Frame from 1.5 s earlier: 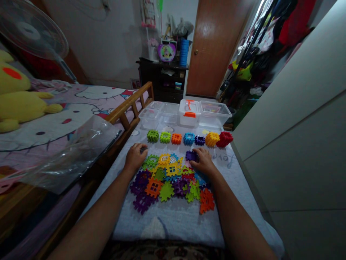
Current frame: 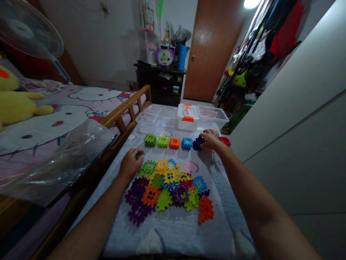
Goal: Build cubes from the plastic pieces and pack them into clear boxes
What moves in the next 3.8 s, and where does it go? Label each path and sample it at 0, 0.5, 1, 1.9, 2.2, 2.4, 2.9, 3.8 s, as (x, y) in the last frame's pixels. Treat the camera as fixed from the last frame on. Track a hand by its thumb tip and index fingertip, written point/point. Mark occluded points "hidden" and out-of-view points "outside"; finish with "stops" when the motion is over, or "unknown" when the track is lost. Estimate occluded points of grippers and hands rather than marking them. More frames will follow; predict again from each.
yellow window piece: (170, 176) (170, 176) (170, 176) (177, 168) (192, 162) (192, 162) (191, 163) (190, 165)
yellow arch piece: (162, 165) (162, 165) (162, 165) (162, 165) (162, 165) (162, 165) (162, 165) (185, 156)
right hand: (201, 146)/(199, 138) (200, 147)/(198, 140) (200, 148)/(199, 137) (182, 168)/(179, 170) (195, 160)/(193, 156) (195, 161)/(193, 158) (175, 169)/(170, 163) (188, 156)/(187, 156)

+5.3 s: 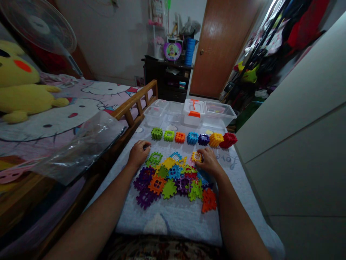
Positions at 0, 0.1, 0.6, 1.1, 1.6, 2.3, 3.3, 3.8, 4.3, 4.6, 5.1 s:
yellow window piece: (196, 157) (196, 157) (196, 158) (195, 158) (194, 159) (217, 137) (216, 137) (216, 137) hidden hidden hidden
yellow arch piece: (196, 155) (196, 155) (196, 155) (195, 156) (194, 156) (218, 134) stops
right hand: (197, 161)/(196, 153) (197, 161)/(196, 153) (197, 161)/(197, 154) (196, 162)/(198, 157) (194, 162)/(197, 157) (221, 140)/(218, 132) (219, 142)/(216, 133) (218, 141)/(216, 133) (207, 151)/(204, 143) (192, 164)/(187, 159) (181, 156)/(178, 153)

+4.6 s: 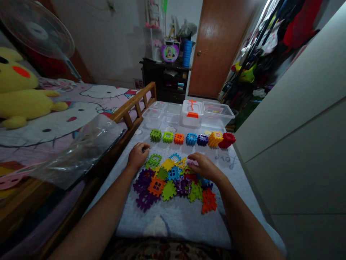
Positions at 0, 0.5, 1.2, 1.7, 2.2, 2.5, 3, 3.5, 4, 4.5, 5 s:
blue arch piece: (175, 158) (175, 157) (187, 151) (199, 157) stops
blue window piece: (174, 173) (174, 173) (174, 173) (174, 173) (174, 173) (174, 173) (176, 171) (190, 164) (197, 158) stops
right hand: (191, 165)/(187, 160) (181, 157)/(178, 154) (190, 153)/(190, 150) (202, 161)/(200, 153) (202, 163)/(198, 161) (179, 170)/(177, 165) (180, 168)/(178, 163) (193, 169)/(193, 166) (193, 166)/(193, 156) (198, 162)/(199, 153) (197, 162)/(198, 153)

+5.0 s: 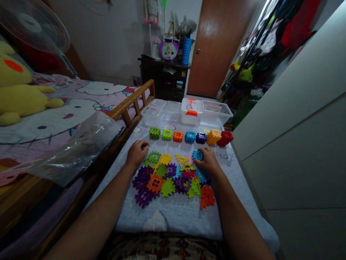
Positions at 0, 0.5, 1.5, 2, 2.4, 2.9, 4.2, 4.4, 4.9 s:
blue arch piece: (197, 157) (198, 157) (197, 152) (192, 134) (191, 134) hidden hidden hidden hidden
blue window piece: (197, 155) (198, 155) (197, 149) (192, 131) stops
blue square piece: (201, 175) (201, 175) (201, 175) (201, 175) (201, 175) (201, 175) (199, 160) stops
left hand: (147, 147)/(148, 146) (148, 147)/(149, 146) (147, 147)/(149, 146) (147, 147)/(149, 146) (147, 147)/(149, 146) (147, 147)/(149, 146) (149, 148)/(151, 148) (153, 151)/(154, 149) (163, 159)/(170, 154)
right hand: (195, 160)/(197, 150) (196, 160)/(198, 152) (196, 155)/(197, 146) (192, 138)/(192, 130) (192, 138)/(191, 130) (198, 144)/(199, 136) (205, 157)/(204, 155) stops

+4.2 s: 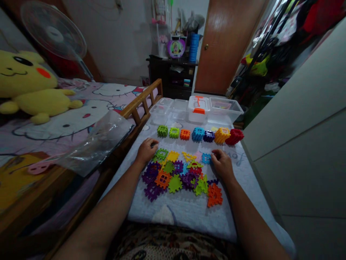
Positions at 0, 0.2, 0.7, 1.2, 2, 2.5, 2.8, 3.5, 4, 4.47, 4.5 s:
solid yellow square piece: (173, 156) (173, 156) (176, 155) (176, 149) (175, 155) stops
purple arch piece: (154, 169) (154, 169) (154, 169) (154, 169) (154, 169) (153, 172) (150, 171) (155, 151) (167, 153) (176, 151) (177, 151)
left hand: (157, 145)/(159, 145) (161, 148)/(162, 147) (170, 156)/(177, 152) (173, 148)/(175, 148) (156, 160)/(159, 157) (156, 189)/(161, 159) (151, 181)/(157, 163) (159, 147)/(160, 144) (168, 150)/(170, 145) (177, 154)/(183, 149) (178, 154)/(183, 149)

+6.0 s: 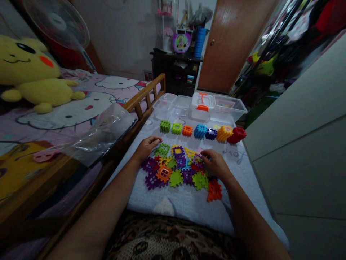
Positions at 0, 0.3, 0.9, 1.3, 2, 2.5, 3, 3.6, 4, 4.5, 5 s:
purple arch piece: (177, 151) (177, 151) (178, 150) (190, 144) (213, 129) stops
purple square piece: (149, 165) (149, 165) (149, 165) (149, 165) (149, 165) (149, 165) (149, 165) (149, 165) (151, 160) (151, 151) (150, 154)
left hand: (162, 140)/(162, 141) (159, 139)/(160, 141) (160, 139)/(160, 143) (160, 140)/(161, 143) (160, 141)/(160, 143) (160, 141)/(161, 143) (160, 142)/(161, 143) (150, 166)/(157, 152) (153, 165)/(159, 156) (149, 153)/(158, 149) (151, 177)/(153, 159)
right hand: (203, 157)/(200, 156) (193, 153)/(190, 151) (179, 155)/(177, 148) (189, 148)/(187, 139) (214, 133)/(212, 128) (213, 135)/(211, 130) (211, 136)/(211, 129) (211, 154)/(210, 151) stops

